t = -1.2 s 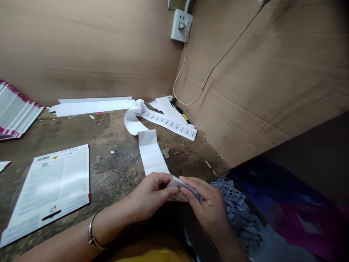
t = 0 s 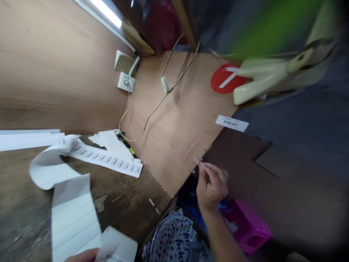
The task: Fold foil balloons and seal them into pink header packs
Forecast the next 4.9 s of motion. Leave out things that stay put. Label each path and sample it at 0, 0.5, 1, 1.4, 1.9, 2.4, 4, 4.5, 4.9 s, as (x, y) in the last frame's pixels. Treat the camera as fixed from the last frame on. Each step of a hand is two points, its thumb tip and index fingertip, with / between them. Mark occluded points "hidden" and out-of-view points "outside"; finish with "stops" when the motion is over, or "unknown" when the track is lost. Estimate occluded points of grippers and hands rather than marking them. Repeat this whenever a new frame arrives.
long white label backing strip: hidden hidden (70, 209) (71, 212) (66, 222) (67, 218) (66, 212) (63, 219) (62, 227)
white barcode sticker: (198, 162) (215, 130) (220, 135) stops
white barcode sticker: hidden hidden hidden hidden hidden (106, 246) (209, 144) stops
right hand: (200, 168)/(199, 166) (215, 136)/(209, 134) (161, 209)/(166, 187) (130, 225)/(139, 209) (124, 241)/(127, 221) (111, 252)/(106, 244) (174, 202)/(175, 184) (126, 225)/(130, 211) (106, 244)/(102, 234)

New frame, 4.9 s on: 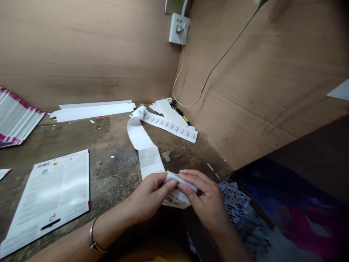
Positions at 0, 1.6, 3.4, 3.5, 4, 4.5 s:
white barcode sticker: (181, 181) (329, 122) stops
white barcode sticker: hidden hidden outside (310, 130) (306, 128) (319, 135)
left hand: (181, 184)/(181, 191) (187, 180)/(188, 182) unknown
right hand: (181, 183)/(178, 175) (257, 172)/(253, 158) (320, 136)/(319, 131) (305, 143)/(297, 136) (294, 143)/(285, 132) (192, 186)/(194, 172)

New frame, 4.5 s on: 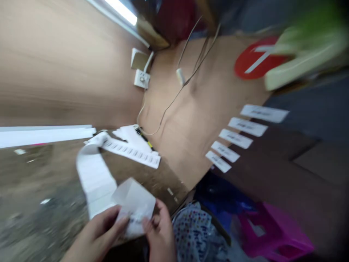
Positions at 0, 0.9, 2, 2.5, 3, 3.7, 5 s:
long white label backing strip: (101, 193) (94, 197) (97, 199) (94, 198) (93, 200) (96, 202) (90, 201)
white barcode sticker: hidden (122, 223) (181, 198) stops
white barcode sticker: hidden hidden hidden hidden (109, 228) (174, 197) hidden
left hand: (134, 216)/(137, 212) (118, 234)/(120, 243) (117, 238)/(123, 241) (118, 236)/(125, 229) (116, 235)/(116, 249) (119, 237)/(128, 232) (115, 232)/(120, 233)
right hand: (143, 219)/(149, 202) (130, 218)/(126, 220) (193, 199)/(191, 190) (137, 216)/(142, 205) (121, 233)/(115, 225) (178, 201)/(175, 199) (141, 208)/(146, 196)

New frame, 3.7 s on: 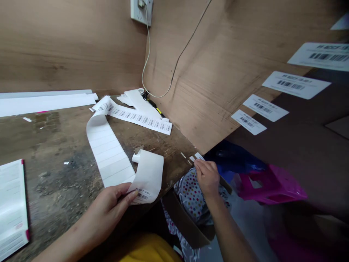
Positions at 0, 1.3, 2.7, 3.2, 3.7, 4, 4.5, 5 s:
long white label backing strip: (115, 164) (113, 161) (109, 158) (112, 158) (113, 162) (112, 162) (110, 160) (110, 159)
white barcode sticker: (194, 160) hidden (193, 168) stops
white barcode sticker: hidden hidden hidden hidden (119, 190) (171, 168) (172, 179) (167, 197)
left hand: (143, 193)/(151, 188) (138, 190)/(143, 190) (139, 185)/(142, 184) (137, 186)/(140, 184) (135, 193)/(137, 199) (132, 191)/(142, 190) (135, 187)/(142, 183) (135, 193)/(140, 189)
right hand: (196, 164)/(193, 162) (161, 169)/(165, 158) (194, 171)/(192, 163) (155, 178)/(160, 163) (141, 187)/(134, 182) (183, 164)/(177, 162) (174, 188)/(172, 178) (147, 171)/(156, 157)

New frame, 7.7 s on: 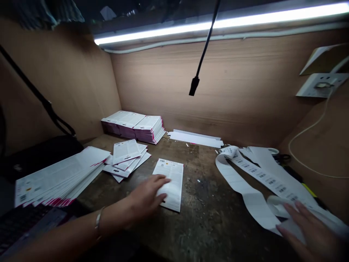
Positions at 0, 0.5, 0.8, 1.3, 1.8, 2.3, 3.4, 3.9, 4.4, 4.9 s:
single pink header pack: (168, 183) (165, 182) (168, 184) (168, 185) (172, 203) hidden hidden hidden hidden hidden
small stack of pink header packs: (127, 157) (128, 157) (133, 160) (140, 179) (153, 193) (176, 184) (182, 183) (191, 190) (182, 220) (200, 194)
left hand: (165, 196)/(172, 183) (122, 143)/(117, 141) (131, 147)/(129, 144) (138, 167)/(131, 162) (154, 176)/(152, 173) (164, 176)/(161, 164) (163, 168)/(168, 166) (178, 199)/(177, 183) (162, 170)/(171, 188) (173, 193)/(176, 181)
right hand: (279, 220)/(278, 204) (169, 196)/(171, 183) (168, 194)/(170, 182) (170, 195)/(173, 183) (174, 191)/(171, 179) (194, 184)/(192, 185) (196, 188)/(195, 191) (184, 201)/(187, 188) (195, 214)/(187, 198) (195, 197)/(194, 190)

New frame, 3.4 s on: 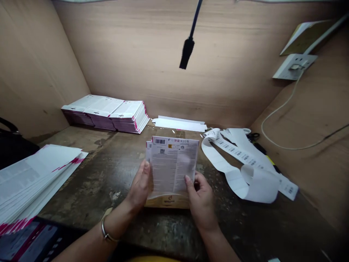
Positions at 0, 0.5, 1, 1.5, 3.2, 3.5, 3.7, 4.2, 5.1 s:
small stack of pink header packs: (172, 171) (181, 177) (173, 207) (189, 180) (170, 189) (172, 183) stops
white paper band: (179, 125) (179, 125) (179, 125) (179, 125) (179, 125) (182, 124) (183, 126) (184, 129) (189, 164)
left hand: (150, 162)/(156, 158) (170, 193)/(168, 176) (150, 166)/(162, 183) (165, 188)/(167, 174) (166, 136)/(166, 138) (169, 126)/(168, 122) (169, 126)/(168, 123) (169, 130)/(168, 128) (187, 171)/(184, 172)
right hand: (188, 178)/(187, 180) (178, 195)/(179, 180) (188, 205)/(181, 193) (189, 188)/(187, 180) (171, 186)/(164, 177) unknown

